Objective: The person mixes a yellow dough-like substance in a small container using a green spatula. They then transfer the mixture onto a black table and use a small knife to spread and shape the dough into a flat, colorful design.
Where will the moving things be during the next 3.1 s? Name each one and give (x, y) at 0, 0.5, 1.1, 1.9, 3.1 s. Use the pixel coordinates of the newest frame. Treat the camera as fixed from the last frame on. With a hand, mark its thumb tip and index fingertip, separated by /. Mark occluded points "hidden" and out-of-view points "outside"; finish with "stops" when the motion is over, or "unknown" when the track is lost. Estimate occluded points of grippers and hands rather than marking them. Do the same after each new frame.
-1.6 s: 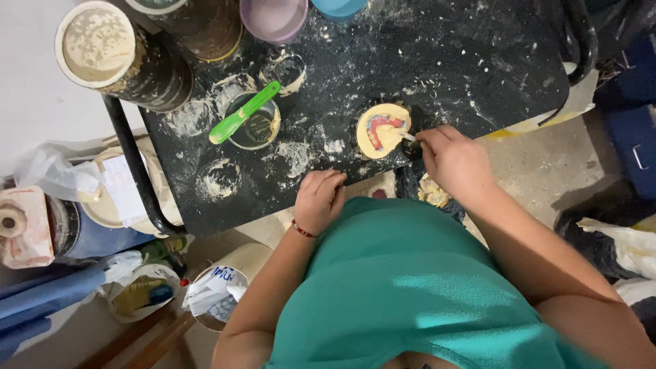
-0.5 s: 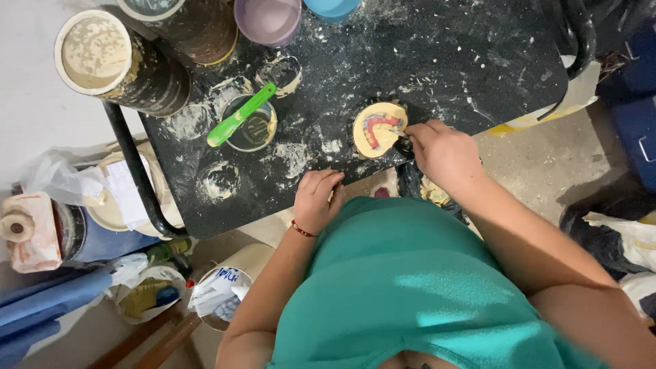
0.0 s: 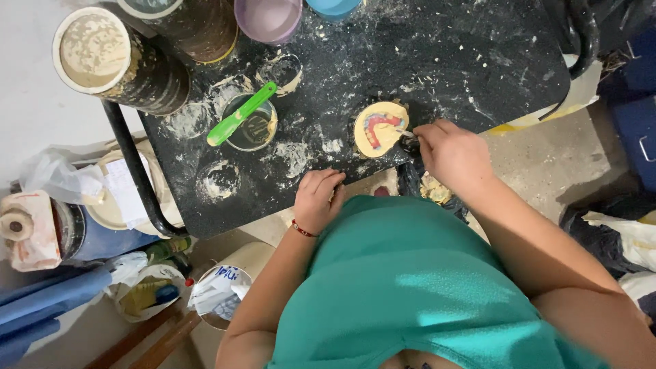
left hand: (342, 185)/(344, 176) (343, 185)/(343, 177) (341, 184)/(344, 175) (342, 182)/(343, 175) (388, 159)/(356, 109)
right hand: (421, 141)/(418, 132) (411, 143)/(408, 135) (425, 146)/(421, 138) (421, 146)/(418, 142) (430, 125)/(418, 122)

